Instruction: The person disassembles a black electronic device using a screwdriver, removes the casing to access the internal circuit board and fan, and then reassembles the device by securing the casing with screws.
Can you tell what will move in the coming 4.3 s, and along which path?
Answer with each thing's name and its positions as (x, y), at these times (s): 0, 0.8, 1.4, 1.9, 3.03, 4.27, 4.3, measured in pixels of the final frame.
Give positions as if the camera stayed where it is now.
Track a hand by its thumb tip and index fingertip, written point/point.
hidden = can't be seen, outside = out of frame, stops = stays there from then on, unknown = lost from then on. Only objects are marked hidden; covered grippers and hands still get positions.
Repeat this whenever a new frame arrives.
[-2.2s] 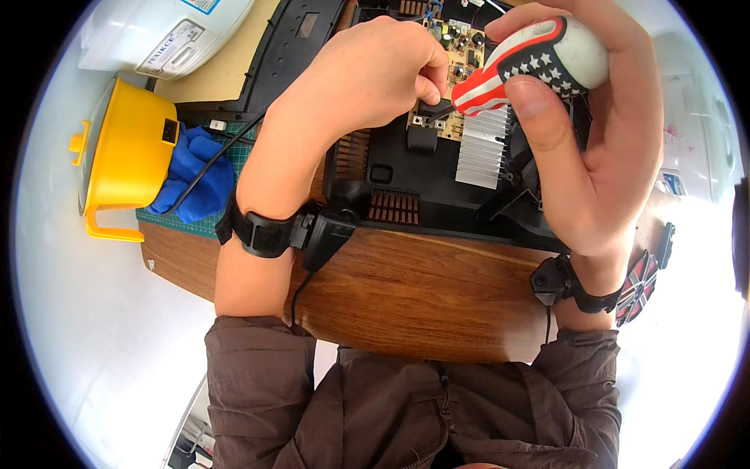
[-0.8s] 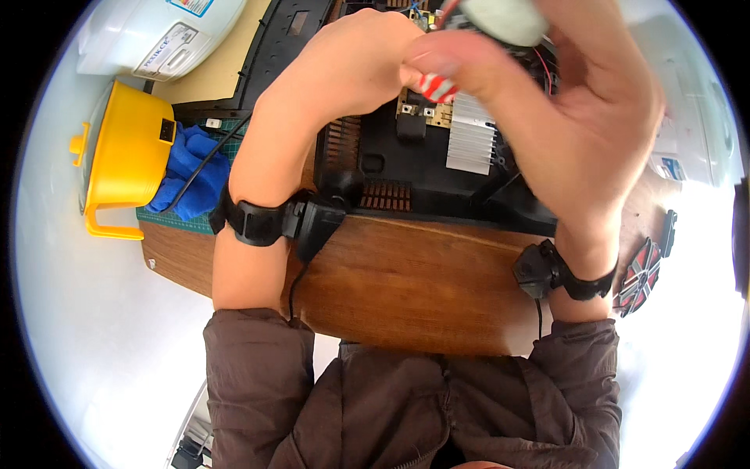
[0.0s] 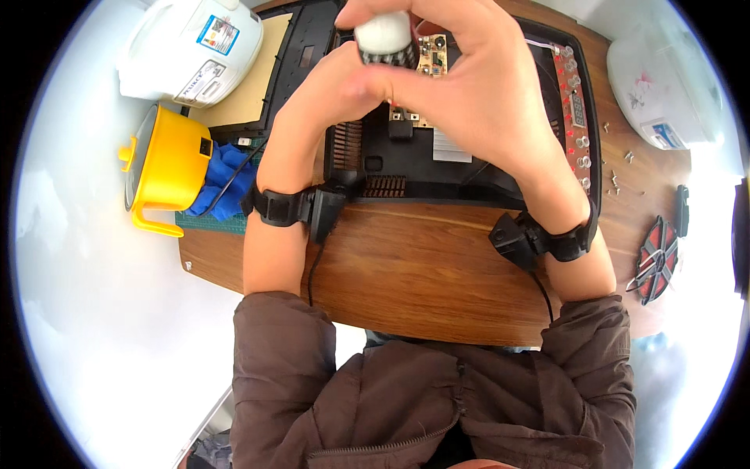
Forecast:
flag-patterned screwdriver: (388, 49) (413, 42) (403, 40) (392, 39) (407, 40) (442, 14) (445, 13)
left hand: (404, 76)/(415, 52) (403, 81)/(408, 61) (404, 78)/(402, 69) (403, 76)/(402, 67) (402, 82)/(401, 69) (405, 96)/(403, 79) (405, 99)/(403, 80)
right hand: (382, 51)/outside (392, 57)/outside (404, 31)/outside (401, 37)/outside (397, 33)/outside (442, 32)/outside (442, 33)/outside

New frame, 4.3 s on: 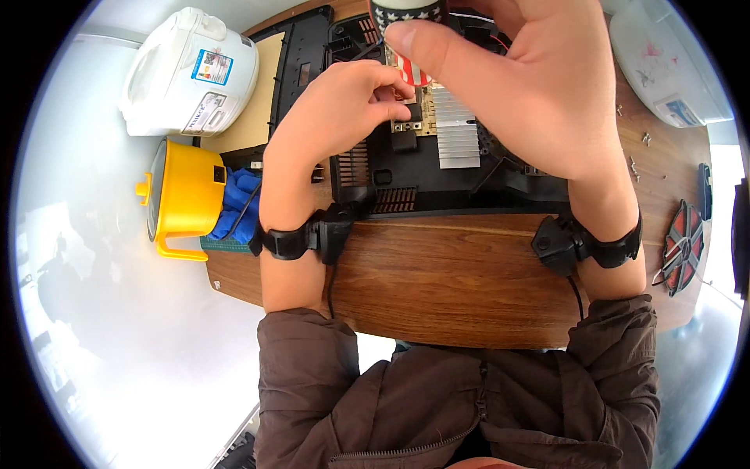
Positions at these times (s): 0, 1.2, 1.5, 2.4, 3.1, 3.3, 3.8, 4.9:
flag-patterned screwdriver: (409, 23) (608, 45) (552, 4) (483, 84) (588, 163) (604, 168) (529, 77) (565, 131)
circuit board with heat sink: (436, 108) (417, 79) (411, 62) (408, 33) (374, 77) (380, 78) (415, 50) (291, 116)
left hand: (406, 108)/(402, 89) (387, 128)/(395, 76) (392, 123)/(389, 62) (368, 73)/(421, 62) (402, 73)/(437, 51) (413, 73)/(444, 54) (413, 115)/(421, 97) (257, 133)/(269, 138)

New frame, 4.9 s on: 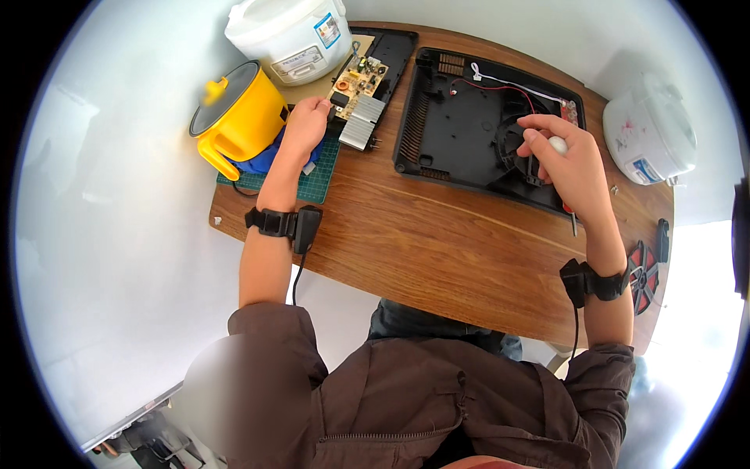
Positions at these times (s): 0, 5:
flag-patterned screwdriver: (559, 150) (695, 185)
left hand: (326, 99)/(329, 110) (473, 46)/(471, 42)
right hand: (529, 134)/(521, 126) (722, 199)/(727, 183)

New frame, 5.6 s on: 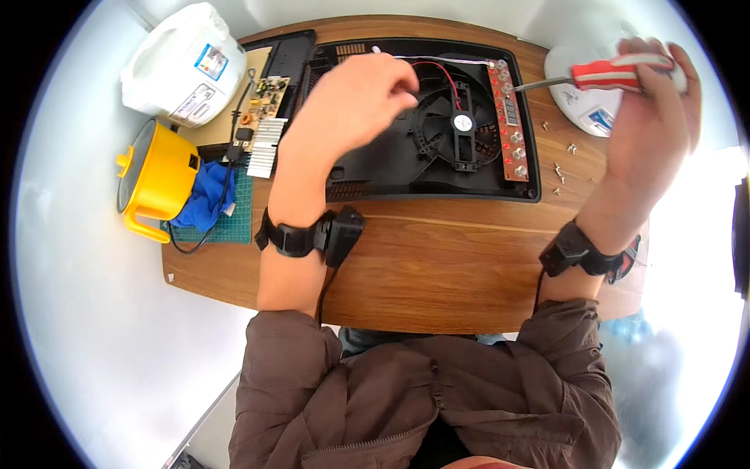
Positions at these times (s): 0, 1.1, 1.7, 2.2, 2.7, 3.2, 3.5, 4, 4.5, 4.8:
flag-patterned screwdriver: (604, 75) (607, 104) (650, 127) (642, 123) (641, 119) (656, 128) (669, 141) (669, 141) (661, 134) (641, 136)
black cooling fan: (462, 122) (462, 122) (460, 96) outside outside (392, 14) (405, 25) stops
red control panel board: (509, 117) (509, 117) (509, 117) (509, 117) (509, 117) (509, 117) (509, 117) (506, 128) (533, 19) (605, 61)
left hand: (408, 97)/(403, 84) (458, 173)/(470, 120) (441, 97)/(454, 82) outside outside (433, 21)/(409, 17) (498, 107)/(506, 103) (492, 114)/(510, 115) (510, 2)/outside outside
right hand: (644, 60)/(659, 38) (664, 44)/(644, 40) unknown

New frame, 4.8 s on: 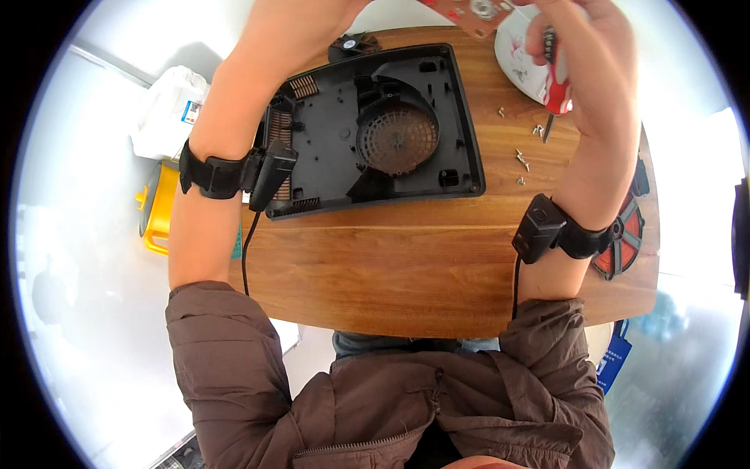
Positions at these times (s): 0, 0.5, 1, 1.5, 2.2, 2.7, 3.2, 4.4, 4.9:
flag-patterned screwdriver: (557, 82) (573, 79) (563, 76) (580, 70) (584, 80) (625, 90) (615, 87) hidden hidden
red control panel board: (469, 12) outside (443, 40) (422, 40) stops
black plastic cooktop casing: (370, 132) (370, 132) (370, 132) (370, 132) (370, 137) (365, 161) (240, 92) (416, 173) (413, 177)
left hand: outside (409, 0)/outside (426, 43)/(437, 28) (362, 51)/(366, 25) (401, 204)/(410, 183) (380, 224)/(400, 191) (198, 142)/(188, 121) (328, 120)/(359, 126) (322, 119)/(353, 127)

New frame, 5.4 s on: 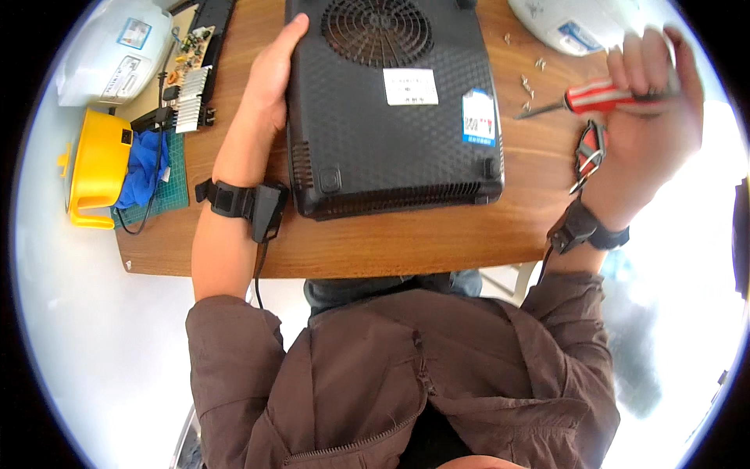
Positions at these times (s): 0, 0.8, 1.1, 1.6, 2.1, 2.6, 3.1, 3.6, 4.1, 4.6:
flag-patterned screwdriver: (600, 96) outside outside outside outside outside outside outside outside outside
black plastic cooktop casing: (393, 94) (372, 99) (365, 96) (370, 96) (373, 96) stops
left hand: (304, 20)/(328, 32) (306, 54)/(269, 34) (308, 71)/(273, 33) (314, 67)/(278, 33) (318, 64)/(279, 32) (317, 64)/(280, 30) (320, 62)/(282, 29) (325, 61)/(283, 29) stops
right hand: (681, 60)/(664, 34) outside outside outside outside outside outside outside outside outside

